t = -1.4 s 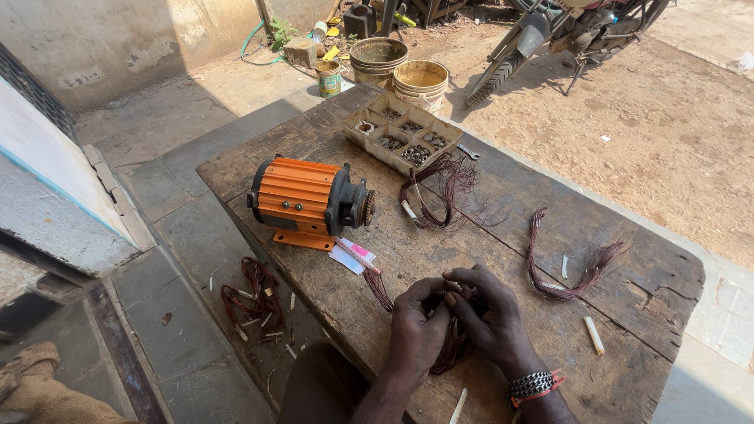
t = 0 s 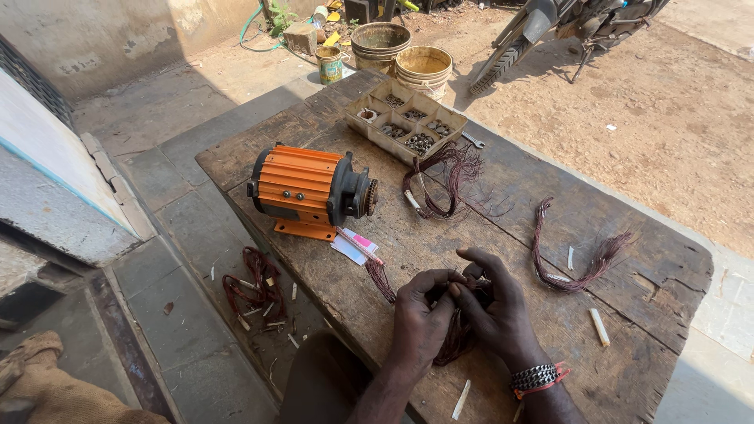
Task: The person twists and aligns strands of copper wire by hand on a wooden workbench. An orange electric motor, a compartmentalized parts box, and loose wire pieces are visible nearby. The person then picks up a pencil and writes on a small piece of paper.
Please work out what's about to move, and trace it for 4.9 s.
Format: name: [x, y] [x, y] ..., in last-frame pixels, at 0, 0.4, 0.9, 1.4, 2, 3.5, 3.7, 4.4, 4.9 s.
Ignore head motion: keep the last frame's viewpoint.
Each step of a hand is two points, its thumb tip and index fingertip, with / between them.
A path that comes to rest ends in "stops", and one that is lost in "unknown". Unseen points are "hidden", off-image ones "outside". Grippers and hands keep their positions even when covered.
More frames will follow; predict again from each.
bundle of copper wire strands with white sleeve: [452, 339] [430, 329] [346, 289] [297, 310] [301, 182] stops
red and white pencil: [359, 246] [359, 246] [359, 246] [359, 246] [359, 246] [330, 265] [370, 258] [406, 271] [389, 276]
small white and pink paper: [353, 247] [353, 247] [353, 247] [353, 247] [353, 247] [353, 247] [306, 269] [363, 298] [349, 288]
left hand: [457, 289]/[464, 280] [452, 288]/[459, 279] [438, 311]/[428, 277] [381, 344]/[362, 313] [323, 351]/[304, 326] [327, 315]/[306, 296] [354, 298]/[332, 276] [401, 337]/[393, 323] [394, 341]/[390, 325]
right hand: [454, 290]/[463, 254] [450, 290]/[453, 262] [442, 299]/[450, 290] [386, 294]/[396, 290] [364, 284]/[380, 249] [366, 270]/[373, 265] [408, 264]/[413, 259] [392, 284]/[393, 280] [385, 292]/[385, 291]

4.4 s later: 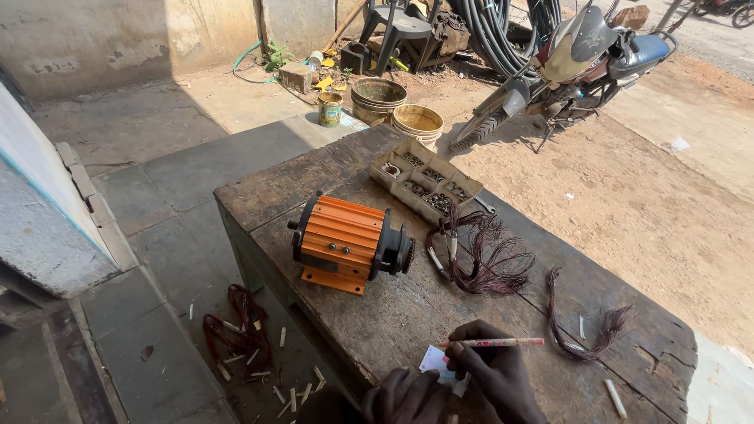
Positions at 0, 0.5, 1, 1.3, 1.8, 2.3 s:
red and white pencil: [492, 343] [469, 344] stops
small white and pink paper: [443, 367] [430, 356] stops

